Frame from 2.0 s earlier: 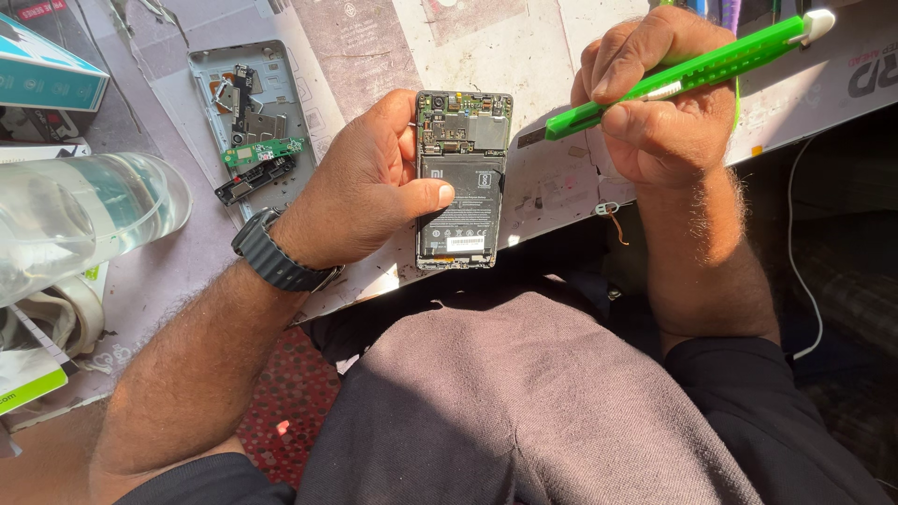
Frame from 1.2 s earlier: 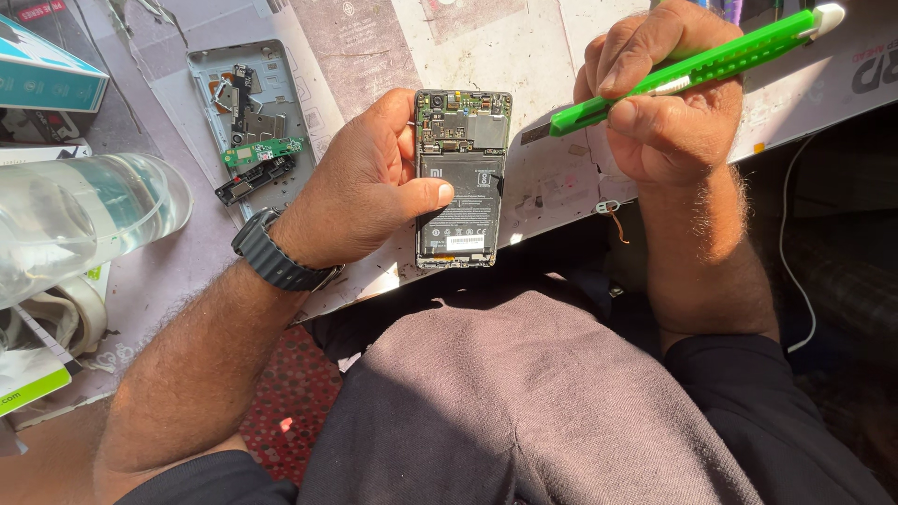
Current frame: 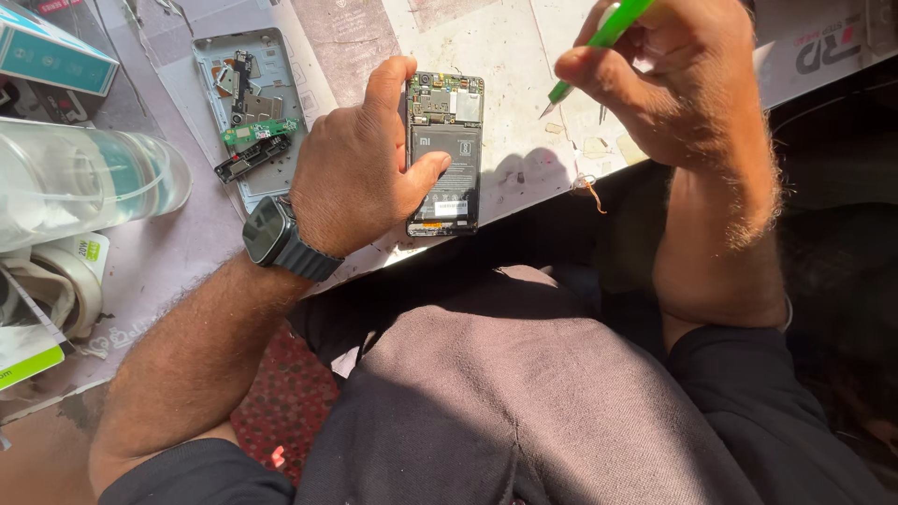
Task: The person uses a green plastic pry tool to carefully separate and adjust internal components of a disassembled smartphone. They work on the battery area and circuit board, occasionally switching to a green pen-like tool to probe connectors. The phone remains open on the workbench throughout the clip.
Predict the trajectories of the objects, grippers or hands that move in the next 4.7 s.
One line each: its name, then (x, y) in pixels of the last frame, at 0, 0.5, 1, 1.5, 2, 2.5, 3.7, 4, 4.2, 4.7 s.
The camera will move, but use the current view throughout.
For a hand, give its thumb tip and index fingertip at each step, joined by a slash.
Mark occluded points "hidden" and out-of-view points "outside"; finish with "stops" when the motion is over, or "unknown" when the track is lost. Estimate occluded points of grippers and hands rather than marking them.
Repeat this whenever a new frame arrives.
green utility knife: (612, 28) (540, 29) (518, 31) stops
yellow-green precision screwdriver: hidden hidden (611, 18) (560, 92) (541, 105) (533, 106) (524, 117) (506, 133) stops
left hand: (443, 161)/(407, 66) (444, 158)/(410, 84) (444, 144)/(411, 70) (469, 178)/(449, 88) (467, 186)/(446, 87) (470, 186)/(443, 87) (466, 187)/(444, 87) (470, 184)/(443, 90) stops
right hand: (565, 63)/(584, 51) outside (610, 38)/(625, 23) (536, 102)/(544, 81) (529, 121)/(588, 70) (523, 123)/(577, 76) (521, 128)/(570, 84) (500, 145)/(515, 112) (486, 156)/(503, 119) (493, 142)/(503, 112)

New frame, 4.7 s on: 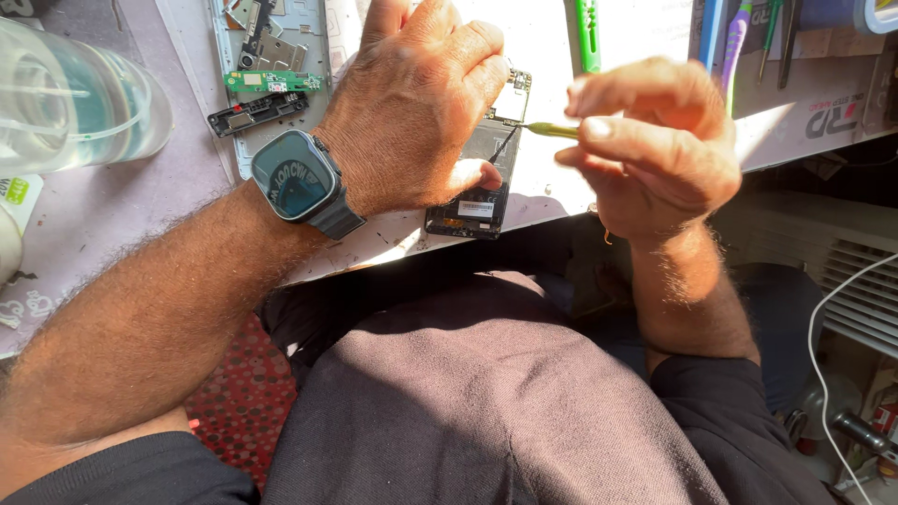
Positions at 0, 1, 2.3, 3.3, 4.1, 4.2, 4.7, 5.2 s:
opened smartphone: (478, 154) (483, 153) (485, 147) (501, 153) stops
yellow-green precision screwdriver: (578, 133) (586, 121) (620, 104) (665, 75) (670, 75) (669, 76) (645, 79) (639, 83)
left hand: (499, 186)/(490, 72) (498, 184)/(496, 70) (499, 183)/(500, 61) (467, 129)/(511, 7) (426, 50)/(477, 31) (429, 47)/(479, 34) (507, 157)/(510, 116) (517, 148)/(517, 116)
right hand: (561, 146)/(588, 115) (563, 147)/(598, 102) (645, 115)/(679, 64) (728, 63)/(781, 4) (733, 66)/(791, 2) (732, 67)/(790, 3) (709, 65)/(754, 16) (704, 68)/(747, 19)

